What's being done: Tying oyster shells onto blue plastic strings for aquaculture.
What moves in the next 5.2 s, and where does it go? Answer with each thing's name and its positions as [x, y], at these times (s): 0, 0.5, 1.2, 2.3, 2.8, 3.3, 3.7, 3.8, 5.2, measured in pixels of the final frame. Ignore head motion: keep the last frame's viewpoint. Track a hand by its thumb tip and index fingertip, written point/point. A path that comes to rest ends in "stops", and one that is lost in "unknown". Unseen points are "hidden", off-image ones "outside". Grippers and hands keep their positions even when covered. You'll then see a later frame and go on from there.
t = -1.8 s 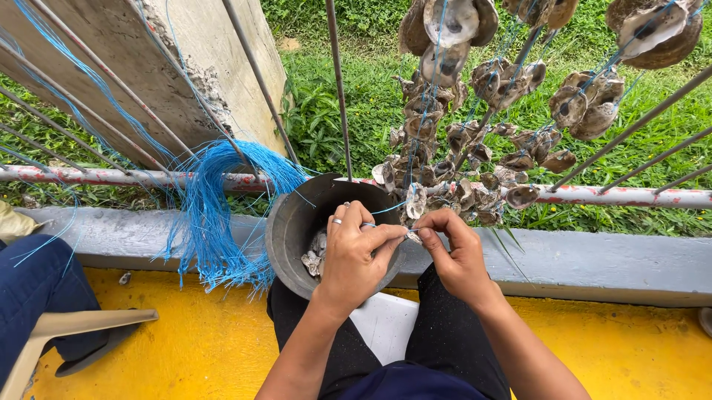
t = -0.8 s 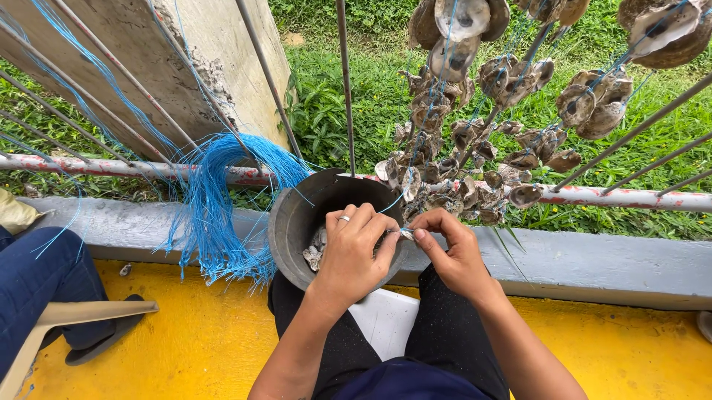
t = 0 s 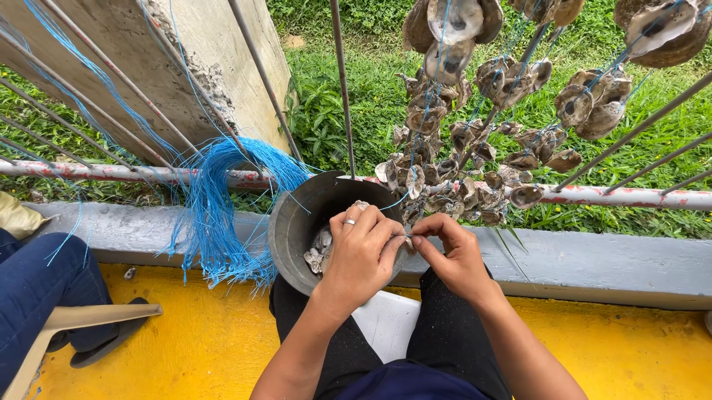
small oyster shell: [408, 242] [408, 253] [413, 250] [392, 237] [415, 256] [411, 245] hidden hidden hidden
blue string with tied shells: [415, 182] [405, 179] [411, 190] [413, 185] [418, 182] [425, 183] [399, 176] [401, 175] [420, 210]
left hand: [403, 238]/[400, 235] [396, 238]/[392, 238] [404, 237]/[399, 238] [412, 230]/[405, 235] [421, 238]/[418, 238] [417, 226]/[413, 227] [414, 223]/[413, 220] [412, 223]/[411, 222] [414, 252]/[406, 245]
right hand: [415, 241]/[417, 235] [421, 251]/[404, 243] [423, 260]/[410, 242] [419, 251]/[418, 242] [427, 226]/[431, 218] [425, 230]/[419, 215] [428, 222]/[421, 213] [427, 224]/[420, 214] [435, 240]/[438, 236]

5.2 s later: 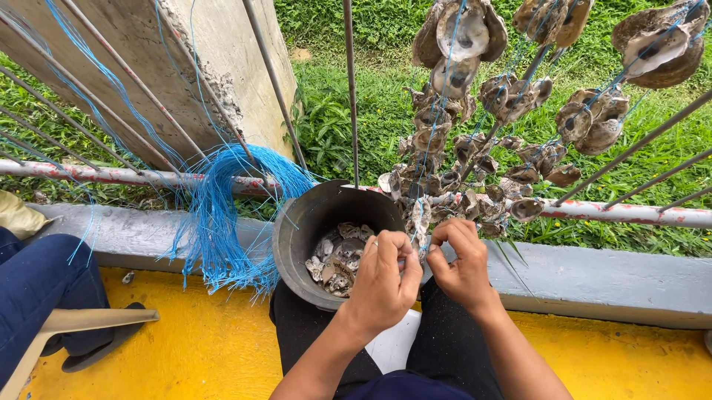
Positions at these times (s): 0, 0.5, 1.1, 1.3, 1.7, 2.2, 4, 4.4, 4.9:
small oyster shell: hidden hidden [416, 259] [437, 262] [437, 263] [434, 272] hidden hidden hidden
blue string with tied shells: [421, 217] [415, 218] [424, 215] [442, 217] [446, 222] [415, 208] [416, 194] stops
left hand: [415, 258]/[407, 250] [422, 294]/[425, 288] [412, 303]/[426, 297] [426, 314]/[435, 308] [432, 311]/[435, 311] [433, 316]/[448, 289] outside outside outside
right hand: [435, 247]/[438, 243] [424, 310]/[425, 302] [494, 197]/[497, 188] [489, 47]/[502, 52] outside [432, 131]/[419, 140] [468, 210]/[465, 196] [467, 210]/[466, 194] [477, 208]/[476, 193]

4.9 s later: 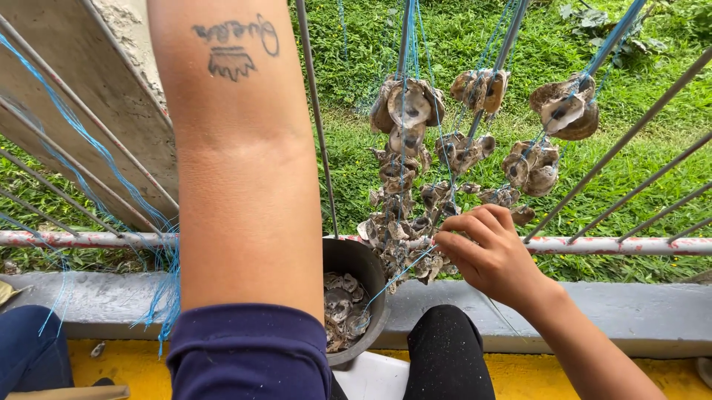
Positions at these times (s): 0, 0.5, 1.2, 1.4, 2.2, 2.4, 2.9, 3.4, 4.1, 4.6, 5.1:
blue plastic string: [421, 258] [426, 245] [511, 149] [558, 141] [645, 256] [639, 267] [655, 281] [519, 311] [394, 254] [395, 253] [372, 242]
large pale oyster shell: hidden hidden hidden hidden hidden hidden hidden [336, 256] [351, 248] [366, 247] [388, 259]
left hand: [142, 64]/[170, 80] outside [111, 195]/[130, 194] [142, 205]/[160, 199] [325, 248]/[326, 248] [326, 280]/[323, 278] [335, 276]/[326, 276] [327, 252]/[324, 253] [339, 260]/[349, 259] [353, 258]/[374, 257] [364, 263]/[377, 257]
right hand: [442, 252]/[438, 240] [437, 280]/[432, 271] [636, 307]/[608, 313] [667, 333]/[655, 338] [706, 356]/[708, 363] outside/[706, 368] [709, 373]/[707, 383] [619, 298]/[606, 305] [406, 260]/[407, 257] [402, 254]/[404, 250] [407, 264]/[409, 258]

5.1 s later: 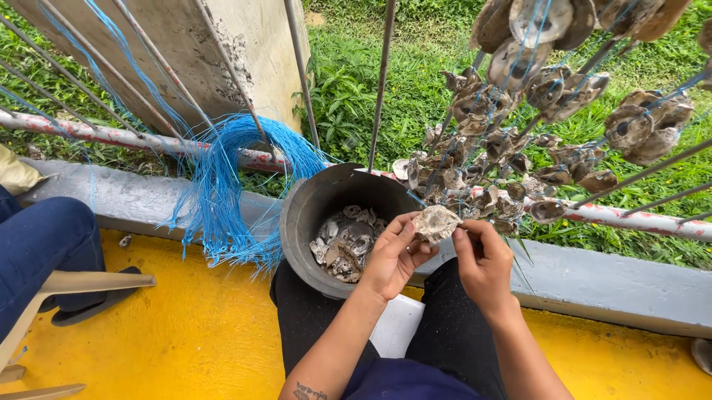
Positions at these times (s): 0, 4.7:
blue plastic string: [421, 200] outside
large pale oyster shell: [436, 223] [515, 5]
left hand: [407, 223]/[422, 218] outside
right hand: [458, 232]/[461, 226] outside

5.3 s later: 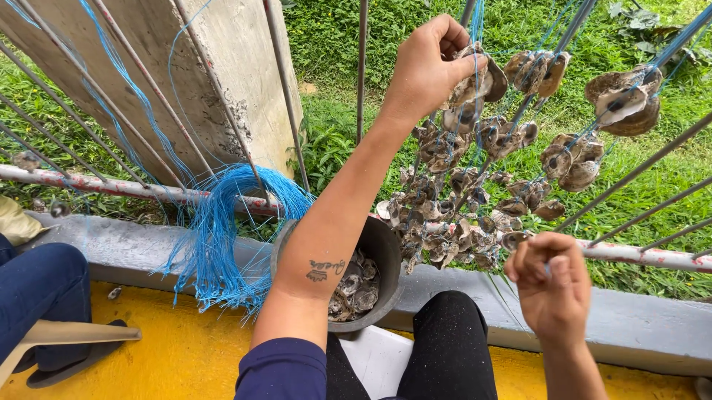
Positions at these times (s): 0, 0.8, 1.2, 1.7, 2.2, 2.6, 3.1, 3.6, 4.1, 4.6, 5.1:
blue plastic string: [481, 144] [447, 236] [447, 239] [450, 238] [450, 262] [427, 302] [459, 270] [478, 275] [418, 261] [366, 250] [390, 259]
large pale oyster shell: [467, 76] [478, 88] [484, 76] [478, 81] [461, 118] [449, 99] stops
flat whitish oyster shell: hidden hidden hidden hidden hidden hidden hidden hidden [345, 241] [334, 217] [385, 242]
left hand: [485, 61]/[467, 50] [493, 61]/[476, 55] [498, 49]/[477, 48] [494, 61]/[470, 68] [459, 119]/[446, 106] [359, 226]/[356, 222] [339, 267]/[335, 256] [344, 263]/[337, 256] [342, 238]/[341, 235] [329, 223]/[325, 212] [371, 248]/[384, 252]
right hand: [542, 260]/[526, 247] [408, 375]/[425, 376] [407, 385]/[422, 389] [415, 377]/[431, 385] [419, 381]/[428, 388] [495, 348]/[486, 342] [512, 359]/[506, 351] [517, 363]/[510, 357] [503, 315]/[502, 308] [460, 287]/[464, 279] [428, 263]/[429, 258]

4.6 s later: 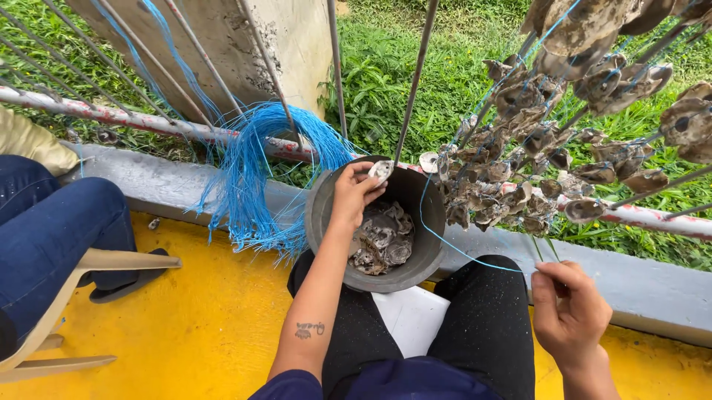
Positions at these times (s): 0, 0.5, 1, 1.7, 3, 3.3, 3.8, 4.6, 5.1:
blue plastic string: [424, 217] [452, 230] [464, 237] [466, 221] [386, 204] [448, 208] [535, 274] [558, 244] [532, 226]
flat whitish oyster shell: [380, 171] [440, 206] [451, 213] [503, 248] [527, 289] [514, 269] [506, 233] [544, 138] [518, 139]
left hand: [375, 178]/[371, 165] [423, 212]/[439, 217] [435, 216]/[450, 214] [459, 236]/[463, 217] [535, 305]/[531, 283] [529, 277]/[520, 261] [516, 237]/[511, 223] [557, 144]/[560, 122] [538, 144]/[534, 134]
right hand: [536, 270]/[544, 263] [498, 239]/[500, 233] [502, 245]/[504, 240] [513, 255]/[512, 254] [546, 322]/[542, 317] [620, 384]/[614, 377] outside outside outside

